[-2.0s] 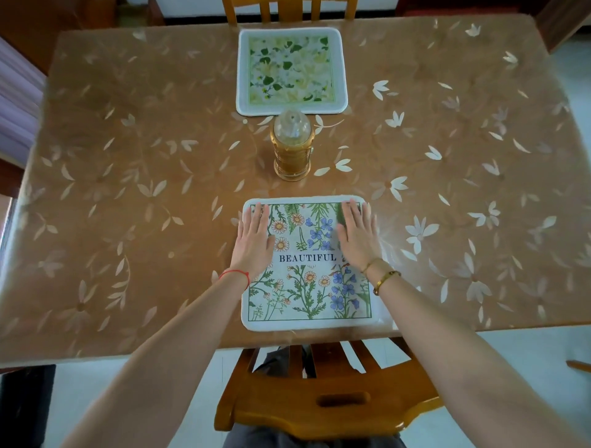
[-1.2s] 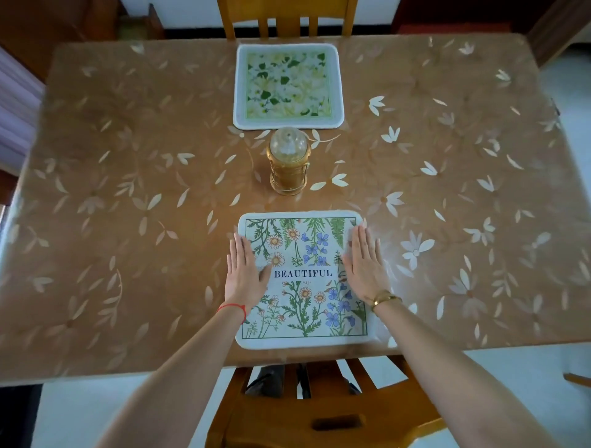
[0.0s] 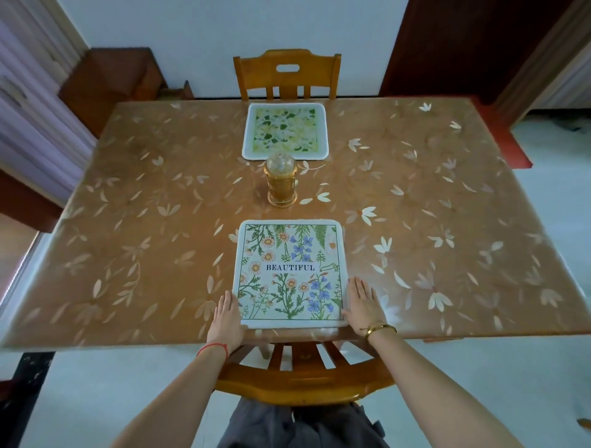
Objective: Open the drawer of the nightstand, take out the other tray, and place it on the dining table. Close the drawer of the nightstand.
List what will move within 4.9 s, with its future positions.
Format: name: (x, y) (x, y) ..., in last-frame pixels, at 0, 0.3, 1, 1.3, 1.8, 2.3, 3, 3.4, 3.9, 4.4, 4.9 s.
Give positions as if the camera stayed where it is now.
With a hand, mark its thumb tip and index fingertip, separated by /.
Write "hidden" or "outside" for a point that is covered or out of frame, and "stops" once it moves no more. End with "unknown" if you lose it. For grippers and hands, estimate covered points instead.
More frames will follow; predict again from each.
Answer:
left hand: (238, 320)/(230, 290) (257, 301)/(252, 286) (330, 331)/(331, 313) (401, 424)/(409, 405) outside outside outside outside outside outside outside
right hand: (342, 307)/(352, 275) (347, 279)/(344, 275) (457, 347)/(442, 338) outside outside outside outside outside outside outside outside

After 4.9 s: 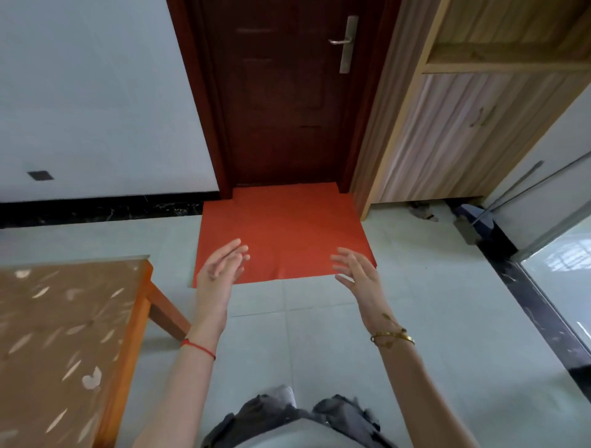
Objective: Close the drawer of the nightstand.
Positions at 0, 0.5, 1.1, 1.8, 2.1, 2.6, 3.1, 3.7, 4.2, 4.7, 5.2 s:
left hand: (239, 256)/(239, 241) (225, 186)/(223, 179) (196, 141)/(190, 137) (96, 114)/(90, 110) (65, 110)/(57, 107) (4, 87)/outside outside outside outside outside outside
right hand: (349, 256)/(335, 252) (307, 173)/(297, 171) (255, 124)/(246, 128) (151, 97)/(145, 101) (116, 91)/(110, 97) (52, 69)/(47, 76) outside outside outside outside outside

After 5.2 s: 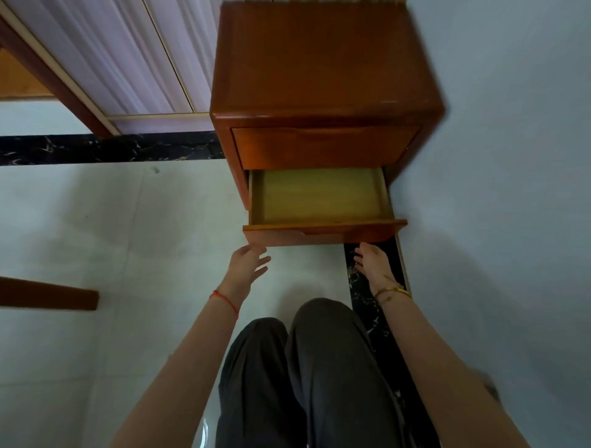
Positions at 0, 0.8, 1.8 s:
lower wooden nightstand drawer: (321, 207) (321, 206) (318, 182)
left hand: (262, 243)/(262, 245) (289, 239)/(285, 216) (281, 191)/(270, 174)
right hand: (360, 248)/(360, 257) (352, 223)/(356, 221) (346, 171)/(350, 174)

